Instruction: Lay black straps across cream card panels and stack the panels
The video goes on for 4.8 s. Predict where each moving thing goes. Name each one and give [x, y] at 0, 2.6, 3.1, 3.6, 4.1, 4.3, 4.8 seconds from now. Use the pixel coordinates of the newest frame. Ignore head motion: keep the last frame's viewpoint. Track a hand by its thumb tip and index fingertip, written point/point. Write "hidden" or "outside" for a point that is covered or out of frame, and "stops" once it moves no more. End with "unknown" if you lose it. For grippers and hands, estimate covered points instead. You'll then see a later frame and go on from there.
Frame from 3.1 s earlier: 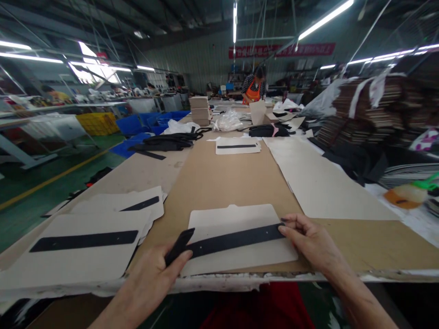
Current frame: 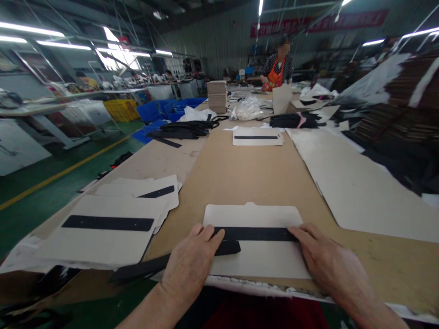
cream card panel: [374, 201] [374, 201] [360, 204] [287, 235] [259, 235] stops
black strap: [254, 234] [255, 141] stops
bunch of black straps: [175, 261] [265, 177] [262, 192] [257, 216] [246, 266] [258, 269] [238, 256]
left hand: [207, 246]/[224, 234] [275, 177]/[279, 182] unknown
right hand: [309, 243]/[291, 231] [412, 191]/[406, 181] [434, 230]/[423, 228] [344, 270]/[339, 252] [292, 269]/[276, 253] [283, 268]/[270, 238] [298, 261]/[296, 265]

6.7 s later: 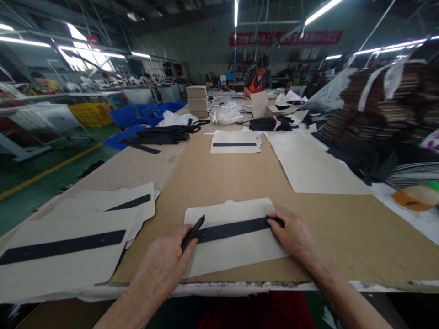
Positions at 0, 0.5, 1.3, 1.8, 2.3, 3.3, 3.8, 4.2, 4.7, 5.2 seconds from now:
cream card panel: [233, 236] [233, 236] [233, 236] [233, 236] [233, 236] [233, 236] [232, 183] [231, 160] [231, 139] [232, 143]
black strap: [233, 228] [238, 232] [238, 232] [237, 230] [237, 230] [234, 235] [233, 191] [232, 167] [231, 141] [232, 146]
bunch of black straps: [191, 235] [197, 248] [197, 239] [196, 230] [196, 229] hidden hidden hidden [192, 141] [240, 159]
left hand: [192, 236]/[196, 230] [185, 260]/[202, 241] [190, 247]/[199, 238] [192, 238]/[196, 235] [192, 237]/[196, 232] unknown
right hand: [272, 220]/[266, 219] [271, 222]/[268, 223] [271, 225]/[271, 223] [272, 225]/[272, 224] [272, 225]/[272, 224] [272, 239]/[262, 231] unknown

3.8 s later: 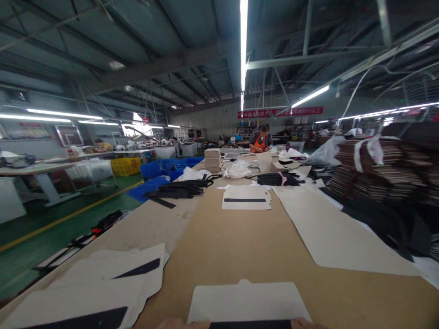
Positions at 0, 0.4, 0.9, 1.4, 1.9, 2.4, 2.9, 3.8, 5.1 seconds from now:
cream card panel: [246, 249] [245, 220] [243, 197] stops
cream card panel: [343, 242] [343, 242] [343, 242] [343, 242] [334, 239] [335, 296] outside outside outside
black strap: [247, 259] [245, 227] [243, 198] [244, 203] stops
bunch of black straps: hidden hidden [208, 199] [253, 219] [316, 247] [304, 310] outside outside [194, 327]

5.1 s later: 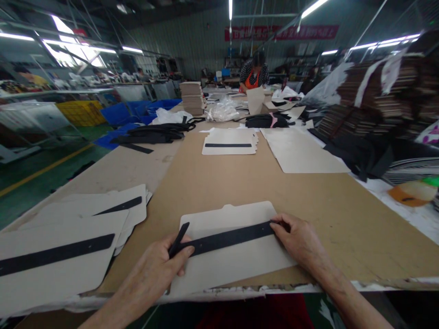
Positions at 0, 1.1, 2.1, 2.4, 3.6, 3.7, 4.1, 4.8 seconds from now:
cream card panel: [230, 247] [230, 247] [230, 247] [230, 247] [227, 224] [228, 204] [225, 145] [223, 145]
black strap: [230, 238] [233, 239] [235, 238] [232, 237] [227, 227] [227, 203] [224, 143] [222, 146]
bunch of black straps: [177, 242] [183, 246] [185, 240] [148, 290] [115, 245] [137, 215] [177, 147] [229, 168]
left hand: [193, 246]/[191, 247] [187, 252]/[189, 251] [190, 248]/[188, 241] [173, 268]/[202, 245] [178, 233]/[193, 236] [176, 213]/[192, 214] [197, 145]/[204, 147] [247, 159]/[245, 162]
right hand: [274, 223]/[270, 225] [272, 229]/[273, 230] [272, 230]/[273, 230] [281, 234]/[266, 228] unknown

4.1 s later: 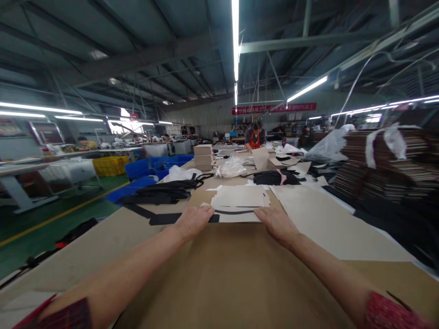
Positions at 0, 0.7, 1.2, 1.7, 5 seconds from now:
cream card panel: [336, 233] [332, 231] [338, 238] outside outside
bunch of black straps: [182, 218] [243, 248] [311, 249] hidden hidden
left hand: [205, 215]/[212, 216] [265, 235]/[263, 238] [309, 254]/[309, 252] unknown
right hand: [268, 218]/[257, 214] [358, 231]/[353, 223] [383, 251]/[387, 251] outside unknown

